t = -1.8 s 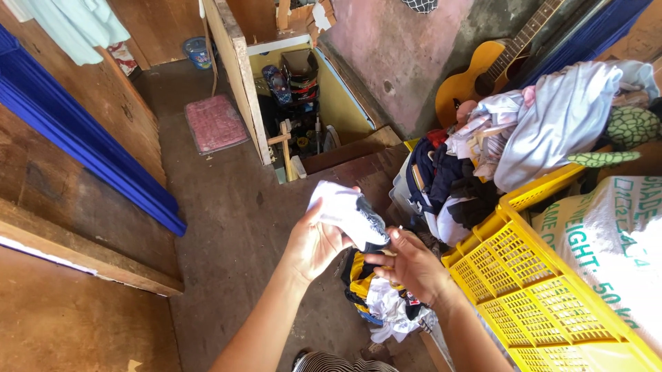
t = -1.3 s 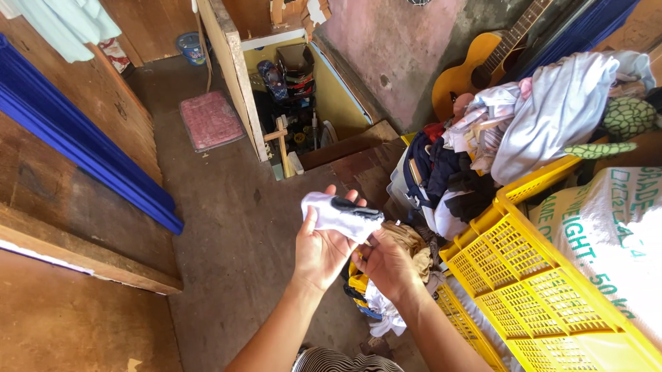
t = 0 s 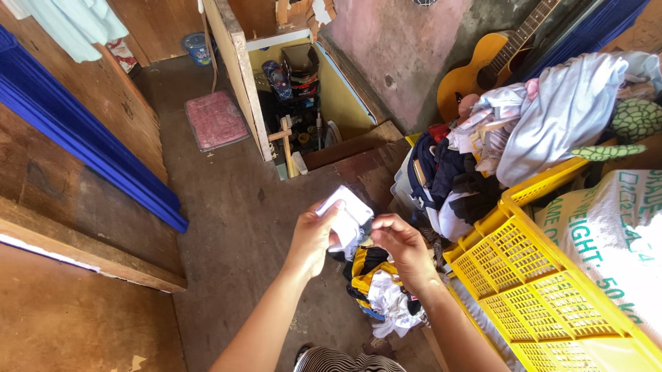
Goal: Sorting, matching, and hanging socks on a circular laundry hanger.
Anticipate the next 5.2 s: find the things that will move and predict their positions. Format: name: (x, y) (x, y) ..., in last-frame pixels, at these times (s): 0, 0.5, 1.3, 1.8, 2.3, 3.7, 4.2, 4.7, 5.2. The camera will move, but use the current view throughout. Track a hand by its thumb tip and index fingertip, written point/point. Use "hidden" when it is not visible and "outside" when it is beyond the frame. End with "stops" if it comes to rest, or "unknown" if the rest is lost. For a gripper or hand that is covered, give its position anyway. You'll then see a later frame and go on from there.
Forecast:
white sock with black toe and heel: (346, 217) (352, 219) (366, 227) (384, 204) (420, 170) hidden hidden hidden hidden
left hand: (338, 206)/(345, 203) (333, 203)/(344, 206) (346, 204)/(353, 202) (382, 195)/(385, 190) (398, 149)/(407, 151) outside unknown
right hand: (375, 234)/(373, 228) (394, 220)/(392, 218) (369, 273)/(366, 263) (413, 201)/(402, 184) (412, 209)/(412, 186) outside unknown

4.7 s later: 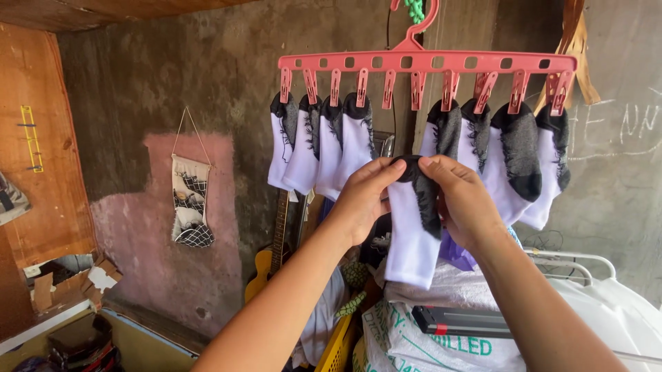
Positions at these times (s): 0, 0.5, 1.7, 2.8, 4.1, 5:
white sock with black toe and heel: (414, 222) (411, 178) (404, 169) (395, 165) stops
left hand: (398, 165)/(402, 168) (409, 120)/(418, 120) (402, 108)/(405, 109) (381, 197)/(364, 164) (257, 220)/(245, 183) (360, 73)/(363, 46)
right hand: (426, 162)/(418, 171) (428, 75)/(418, 70) (429, 79)/(416, 82) (398, 187)/(413, 145) (280, 226)/(265, 199) (451, 85)/(468, 40)

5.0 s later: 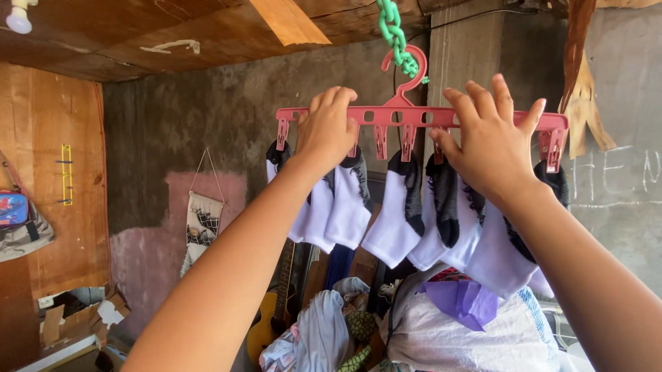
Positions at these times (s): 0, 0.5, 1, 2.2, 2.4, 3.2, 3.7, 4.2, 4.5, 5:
white sock with black toe and heel: (397, 212) (387, 192) (432, 159) outside outside hidden hidden hidden hidden hidden
pink clip hanger with socks: (405, 116) (401, 95) (443, 43) (136, 267) outside hidden hidden hidden hidden hidden
left hand: (350, 122)/(353, 98) (342, 94)/(345, 72) (366, 50)/(371, 20) (15, 273)/(18, 272) outside unknown
right hand: (436, 134)/(451, 92) (453, 93)/(462, 108) (508, 47)/(513, 69) (221, 250)/(228, 255) (103, 298)/(115, 299) unknown

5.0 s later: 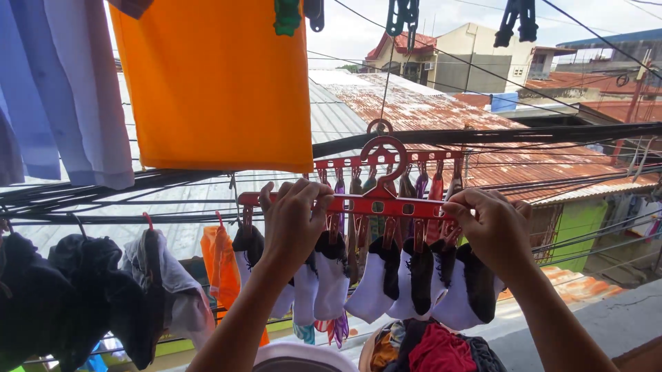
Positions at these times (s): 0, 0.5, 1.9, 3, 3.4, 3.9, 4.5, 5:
white sock with black toe and heel: (374, 281) (377, 258) (406, 175) outside outside outside outside outside
pink clip hanger with socks: (379, 205) (382, 173) (408, 79) (282, 316) (274, 326) (199, 340) (90, 358) (171, 306)
white and gray collapsible basin: (300, 361) (300, 361) (300, 361) (300, 361) outside outside outside outside
left hand: (329, 198)/(328, 197) (336, 164)/(337, 164) (351, 92)/(350, 60) outside/(203, 368) outside outside outside (79, 347)/(86, 324)
right hand: (448, 206)/(452, 207) (452, 171)/(457, 176) (478, 80)/(476, 88) (339, 316)/(346, 322) (325, 336)/(336, 347) (253, 341)/(265, 350) (161, 342)/(172, 346) (228, 303)/(237, 307)

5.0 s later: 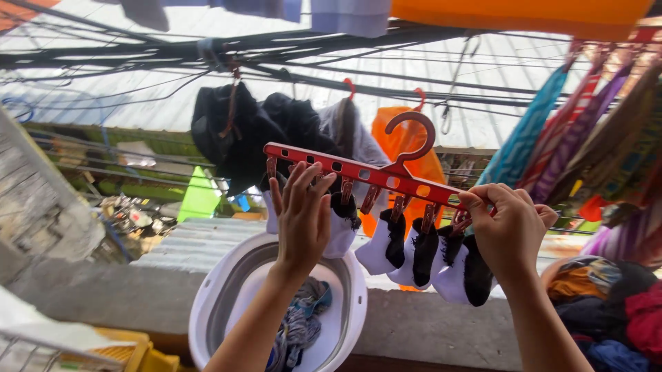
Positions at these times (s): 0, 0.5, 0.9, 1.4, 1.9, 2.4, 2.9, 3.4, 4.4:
white sock with black toe and heel: (383, 244) (538, 214) outside outside outside outside outside outside outside
pink clip hanger with socks: (393, 181) (589, 118) outside outside hidden hidden hidden hidden hidden
left hand: (326, 197)/(332, 178) (542, 106)/(544, 101) outside outside outside unknown
right hand: (464, 193)/(468, 200) outside outside outside unknown

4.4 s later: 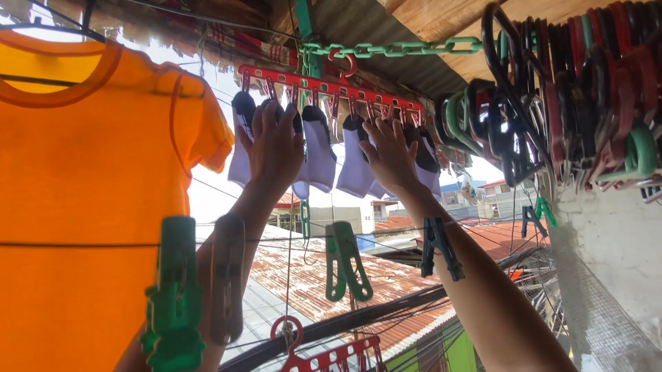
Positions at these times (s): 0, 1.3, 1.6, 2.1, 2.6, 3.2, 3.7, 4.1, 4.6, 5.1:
left hand: (299, 137)/(293, 107) outside outside outside outside unknown
right hand: (362, 144)/(366, 123) outside outside outside outside unknown

